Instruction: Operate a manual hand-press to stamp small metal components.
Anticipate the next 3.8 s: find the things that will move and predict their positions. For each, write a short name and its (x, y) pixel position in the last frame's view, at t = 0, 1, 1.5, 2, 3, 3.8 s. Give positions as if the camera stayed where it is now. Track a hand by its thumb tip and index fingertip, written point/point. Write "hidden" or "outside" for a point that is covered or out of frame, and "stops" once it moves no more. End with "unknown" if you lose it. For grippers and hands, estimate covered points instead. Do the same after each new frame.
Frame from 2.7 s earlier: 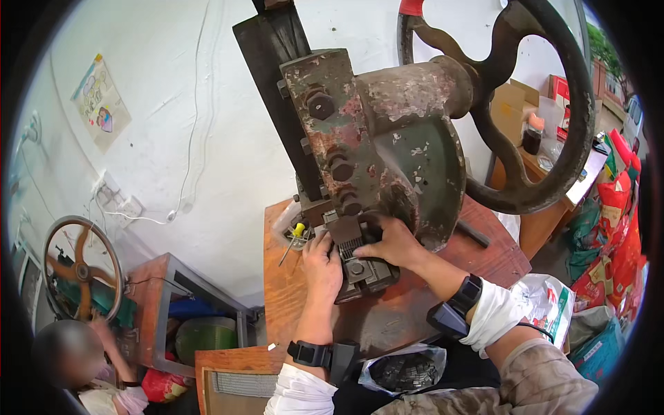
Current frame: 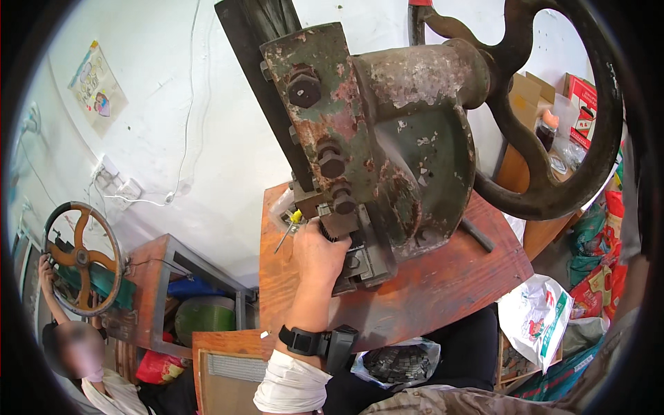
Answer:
bunch of small metal strips: (333, 232) (361, 319) (342, 313) (327, 366) hidden hidden
left hand: (354, 232)/(332, 220) (363, 330)/(341, 309) (352, 310)/(333, 306) (303, 350)/(332, 349) (226, 349)/(219, 350) (228, 357)/(220, 351)

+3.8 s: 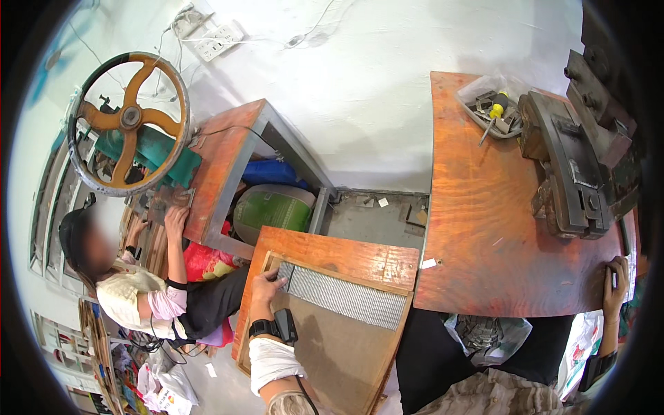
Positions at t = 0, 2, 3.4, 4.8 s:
bunch of small metal strips: (284, 275) (562, 175) (554, 173) (564, 166)
left hand: (287, 280)/(277, 269) (577, 160)/(557, 148) (546, 169)/(548, 146) (581, 180)/(558, 149)
right hand: (613, 272)/(613, 267) (597, 278)/(602, 271) unknown

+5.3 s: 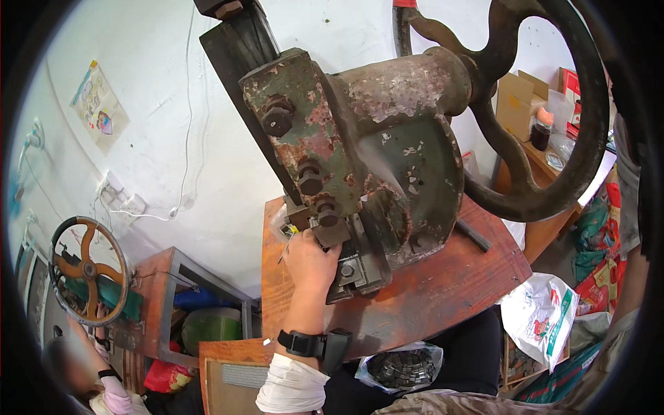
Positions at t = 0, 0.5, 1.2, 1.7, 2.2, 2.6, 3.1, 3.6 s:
bunch of small metal strips: (328, 246) (285, 342) hidden hidden hidden hidden hidden hidden
bunch of small metal strips: hidden hidden hidden (231, 374) (232, 374) (232, 374) (217, 359) (328, 258)
left hand: (331, 241)/(315, 231) (265, 330)/(292, 326) (355, 374)/(364, 371) (229, 373)/(222, 375) (235, 376)/(225, 369) (236, 378)/(226, 371) (216, 359)/(217, 355) (330, 249)/(317, 242)
right hand: outside (482, 305)/(484, 294) (436, 300)/(435, 293) (457, 295)/(456, 283) (466, 292)/(466, 280) (465, 292)/(467, 280) (444, 304)/(445, 290) (436, 307)/(438, 294)

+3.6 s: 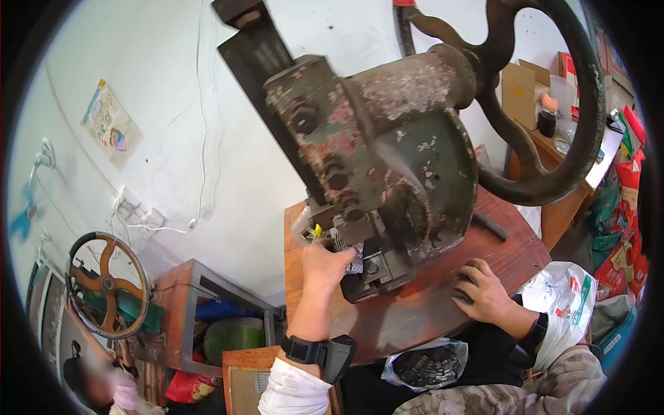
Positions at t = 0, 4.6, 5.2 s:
bunch of small metal strips: (352, 258) (375, 326) (377, 325)
left hand: (353, 249)/(340, 244) (384, 337)/(354, 321) (390, 329)/(355, 318)
right hand: (459, 300)/(460, 287) (475, 279)/(474, 270) (475, 287)/(477, 272)

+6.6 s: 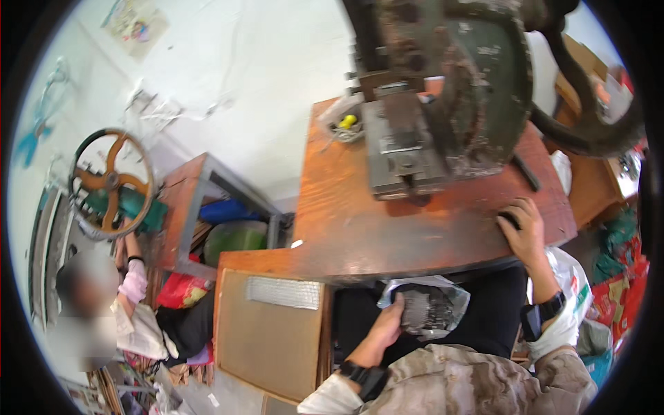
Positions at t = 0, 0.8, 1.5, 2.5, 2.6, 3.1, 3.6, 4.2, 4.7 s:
bunch of small metal strips: hidden (262, 287) (260, 287) (401, 147) (400, 150) (402, 147) (408, 147) (407, 146) (412, 148)
left hand: (389, 292)/(403, 296) (264, 289)/(254, 284) (261, 290)/(254, 289) (392, 139)/(390, 127) (386, 142)/(387, 129) (387, 146)/(386, 128) (388, 150)/(389, 129) (388, 148)/(389, 128) (400, 151)/(404, 130)
right hand: (503, 220)/(507, 212) (523, 218)/(525, 213) (521, 220)/(523, 214) (499, 227)/(504, 216) (493, 225)/(499, 213) (407, 159)/(428, 130) (404, 160)/(429, 119) (406, 155)/(427, 116) unknown

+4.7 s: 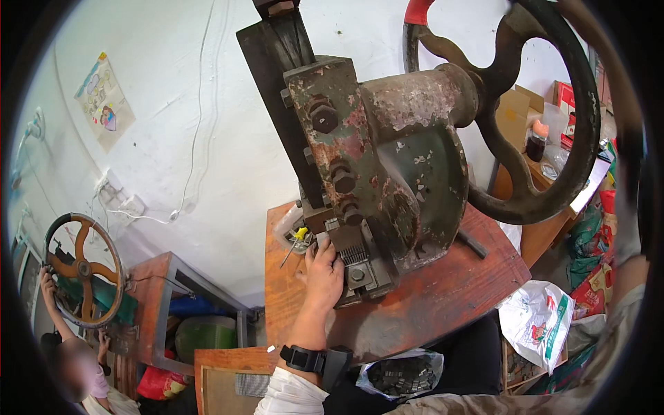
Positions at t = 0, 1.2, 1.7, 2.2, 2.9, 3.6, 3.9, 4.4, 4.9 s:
large dark press handwheel with red grip: hidden (490, 83) (485, 92) (475, 109) stops
bunch of small metal strips: (353, 253) (345, 261) (336, 255) (284, 318) (354, 338) (357, 332) (317, 356) (354, 389) hidden
left hand: (342, 258)/(343, 238) (326, 267)/(329, 253) (353, 254)/(326, 245) (300, 322)/(282, 311) (357, 349)/(336, 330) (365, 335)/(339, 324) (287, 339)/(321, 338) (335, 373)/(365, 371) (248, 389)/(236, 388)

